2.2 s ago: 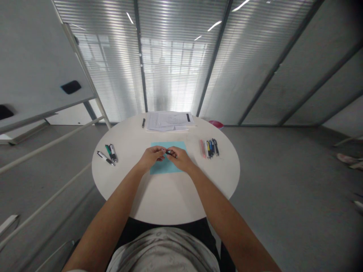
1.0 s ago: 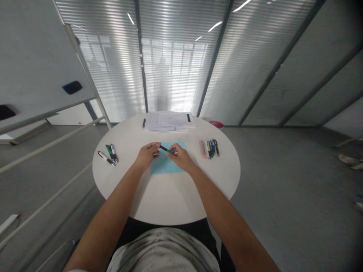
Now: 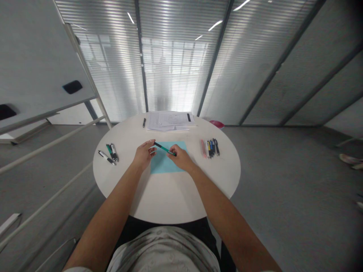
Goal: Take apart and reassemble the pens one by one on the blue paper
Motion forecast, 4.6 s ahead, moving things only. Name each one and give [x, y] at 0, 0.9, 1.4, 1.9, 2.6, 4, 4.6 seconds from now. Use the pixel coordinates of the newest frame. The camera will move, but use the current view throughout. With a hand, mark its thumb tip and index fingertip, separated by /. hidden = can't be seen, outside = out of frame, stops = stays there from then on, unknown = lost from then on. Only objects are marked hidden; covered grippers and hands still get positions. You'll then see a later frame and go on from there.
green pen with black grip: [165, 149] [164, 149] [164, 148] [164, 148] [164, 148] [177, 143] [182, 150]
left hand: [155, 142]/[155, 141] [153, 141]/[153, 140] [152, 140]/[153, 140] [152, 140]/[153, 140] [152, 140]/[152, 140] [167, 150]/[167, 146] [162, 152]/[166, 150]
right hand: [167, 155]/[169, 152] [169, 151]/[169, 153] [169, 150]/[169, 154] [169, 151]/[169, 153] [169, 151]/[169, 155] [191, 136]/[185, 138] [191, 137]/[187, 140]

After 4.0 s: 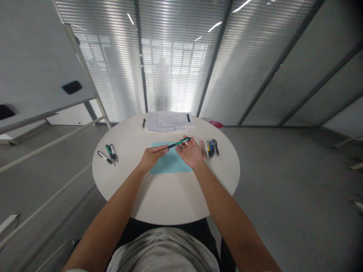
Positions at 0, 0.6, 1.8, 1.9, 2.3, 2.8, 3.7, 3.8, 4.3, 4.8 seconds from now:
green pen with black grip: [178, 143] [182, 150] [187, 153] [187, 153] [187, 152] [183, 145] [179, 151] [179, 150] [184, 148] [187, 144]
left hand: [167, 151]/[167, 146] [163, 153]/[167, 150] [161, 157]/[163, 155] stops
right hand: [191, 136]/[186, 138] [192, 137]/[187, 140] [196, 138]/[193, 146] [196, 138]/[193, 146] [184, 140]/[187, 140] [174, 145]/[178, 144] [173, 151]/[173, 156] [174, 151]/[173, 156] [179, 146]/[175, 152] [185, 141]/[183, 143]

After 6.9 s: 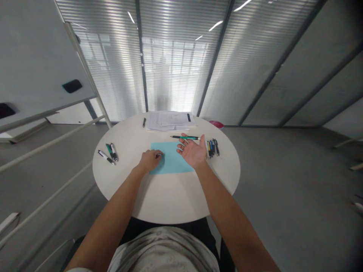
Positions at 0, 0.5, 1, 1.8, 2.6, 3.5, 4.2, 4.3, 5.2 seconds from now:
green pen with black grip: [185, 138] [189, 135] [193, 139] [196, 147] [198, 146] [202, 150] stops
left hand: [159, 156]/[162, 154] [159, 156]/[162, 155] [159, 156]/[162, 155] [159, 156]/[162, 155] [159, 157]/[163, 155] [160, 156]/[164, 154] [139, 150]/[134, 148] [139, 150]/[134, 148] unknown
right hand: [201, 134]/[184, 137] [191, 137]/[188, 134] [192, 139]/[192, 141] [199, 149]/[197, 147] [199, 151]/[198, 148] [176, 155]/[172, 153] stops

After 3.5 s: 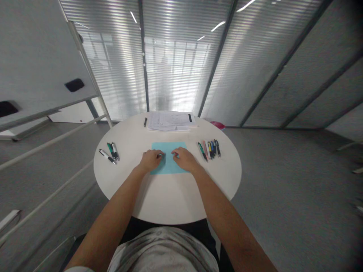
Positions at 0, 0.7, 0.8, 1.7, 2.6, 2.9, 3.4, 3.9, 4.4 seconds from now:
white pen with black grip: [116, 151] [116, 151] [116, 151] hidden [129, 146] [128, 146] [129, 145] [153, 136] [172, 146]
green pen with black grip: [112, 152] [112, 152] [112, 152] hidden [121, 147] stops
left hand: [160, 156]/[164, 155] [139, 150]/[134, 148] [139, 150]/[135, 148] unknown
right hand: [176, 156]/[172, 153] [176, 156]/[173, 155] [176, 156]/[173, 155] [176, 156]/[172, 155] [176, 156]/[173, 155] [176, 156]/[172, 155] [176, 157]/[173, 155] [176, 156]/[172, 155] [184, 143]/[182, 143]

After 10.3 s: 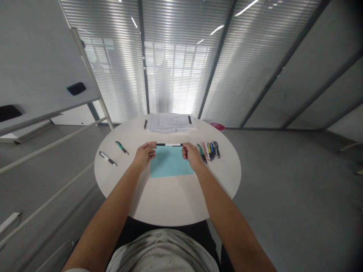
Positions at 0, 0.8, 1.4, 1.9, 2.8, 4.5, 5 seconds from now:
left hand: [156, 144]/[156, 143] [156, 144]/[156, 144] [156, 144]/[156, 143] [156, 144]/[156, 143] [156, 144]/[156, 143] [158, 146]/[155, 153] [159, 146]/[155, 154]

